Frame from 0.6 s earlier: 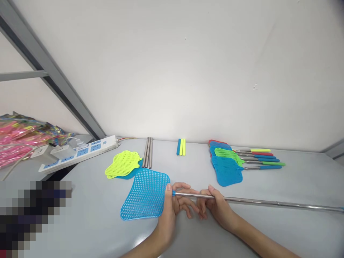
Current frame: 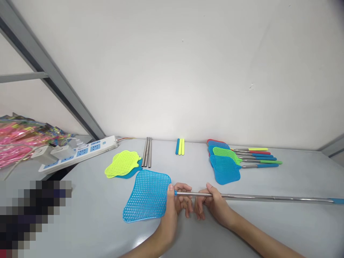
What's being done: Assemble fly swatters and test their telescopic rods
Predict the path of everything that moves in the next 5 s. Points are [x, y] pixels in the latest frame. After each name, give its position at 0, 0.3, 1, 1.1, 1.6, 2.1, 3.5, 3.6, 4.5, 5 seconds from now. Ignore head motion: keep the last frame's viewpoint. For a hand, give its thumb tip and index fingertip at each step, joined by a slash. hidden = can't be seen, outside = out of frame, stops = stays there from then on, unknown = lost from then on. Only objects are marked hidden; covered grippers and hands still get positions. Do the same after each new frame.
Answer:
blue telescopic fly swatter: [218, 196] [220, 195] [217, 193] [217, 192] [213, 189] [211, 188] [210, 187] [211, 187] [215, 188] [219, 185]
left hand: [172, 186]/[190, 191] [174, 186]/[193, 193] [172, 180]/[184, 187] [171, 180]/[183, 187] [166, 178]/[175, 185] [163, 177]/[171, 183] [163, 174]/[170, 184] [162, 174]/[169, 185] [165, 171]/[167, 181] [169, 171]/[171, 180]
right hand: [206, 183]/[201, 212] [207, 183]/[202, 214] [203, 182]/[207, 203] [203, 182]/[210, 201] [208, 178]/[216, 198] [212, 177]/[219, 195] [212, 176]/[219, 194] [211, 176]/[218, 194] [210, 176]/[216, 193] [210, 175]/[214, 191]

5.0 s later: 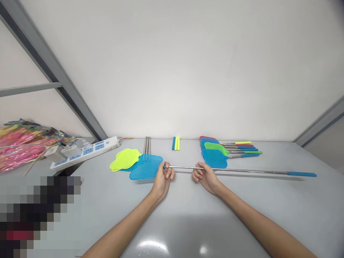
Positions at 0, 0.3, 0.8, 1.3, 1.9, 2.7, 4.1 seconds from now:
blue telescopic fly swatter: [207, 169] [206, 169] [206, 171] [204, 172] [198, 169] [198, 183] [209, 182]
left hand: [166, 160]/[168, 168] [167, 161]/[169, 168] [168, 163]/[174, 173] [166, 163]/[171, 173] [159, 164]/[165, 172] [159, 179]/[165, 187] [173, 175]/[183, 180]
right hand: [200, 162]/[203, 174] [200, 162]/[203, 174] [199, 162]/[199, 178] [197, 164]/[203, 176] [214, 159]/[215, 172] [215, 171]/[216, 184] [212, 170]/[210, 183]

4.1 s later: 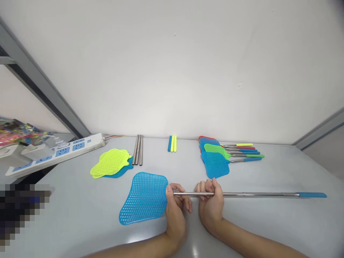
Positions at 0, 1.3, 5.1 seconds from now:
blue telescopic fly swatter: [212, 194] [215, 193] [221, 193]
left hand: [169, 186]/[181, 191] [177, 185]/[191, 182] unknown
right hand: [215, 179]/[212, 194] [198, 177]/[196, 191] [191, 176]/[187, 188]

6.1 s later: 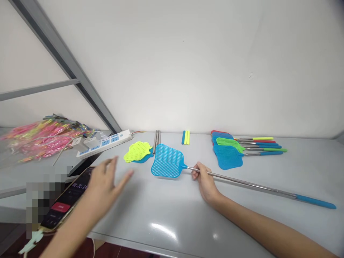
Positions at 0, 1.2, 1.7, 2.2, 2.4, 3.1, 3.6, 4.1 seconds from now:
blue telescopic fly swatter: [228, 178] [208, 156] [209, 160] [205, 165] [202, 167] [199, 172] [198, 173] [200, 161]
left hand: [139, 178]/[132, 158] [191, 170]/[187, 179] [192, 174]/[187, 184] [191, 177]/[186, 187] [192, 177]/[187, 188] [194, 178]/[189, 189] [194, 178]/[189, 189] [190, 170]/[187, 175]
right hand: [198, 163]/[195, 172] [231, 131]/[237, 139] [236, 126]/[246, 137] [234, 129]/[240, 143] [227, 134]/[233, 147] [216, 145]/[221, 158] [212, 149]/[217, 162] [221, 135]/[227, 145]

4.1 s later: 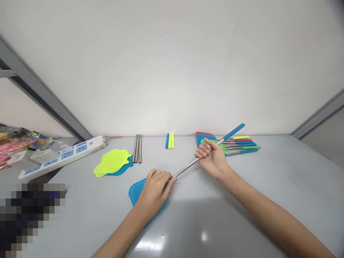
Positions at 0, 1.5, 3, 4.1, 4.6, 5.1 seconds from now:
blue telescopic fly swatter: [185, 168] [181, 178] [172, 160] [199, 151] [199, 151] [210, 142]
left hand: [175, 180]/[172, 186] [174, 186]/[173, 192] [147, 167]/[155, 164] [160, 168]/[166, 165] [139, 166]/[144, 161] [89, 201]/[93, 186]
right hand: [206, 139]/[211, 149] [206, 151]/[211, 161] [213, 139]/[215, 141] [242, 131]/[248, 133] [241, 130]/[247, 133] [260, 126]/[266, 128]

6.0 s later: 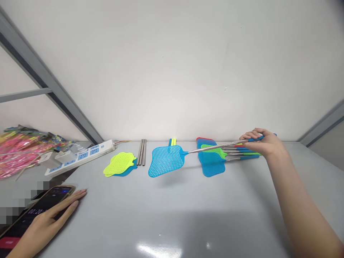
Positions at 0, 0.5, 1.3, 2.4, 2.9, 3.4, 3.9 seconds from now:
blue telescopic fly swatter: [207, 149] [205, 151] [210, 155] [212, 167] [211, 167] [212, 167] [215, 163]
left hand: [79, 204]/[87, 192] [128, 186]/[132, 171] unknown
right hand: [255, 132]/[262, 136] [250, 132]/[257, 136] [252, 125]/[259, 131] [250, 121]/[257, 133] [250, 120]/[256, 135] [259, 120]/[259, 137] [261, 118]/[262, 130]

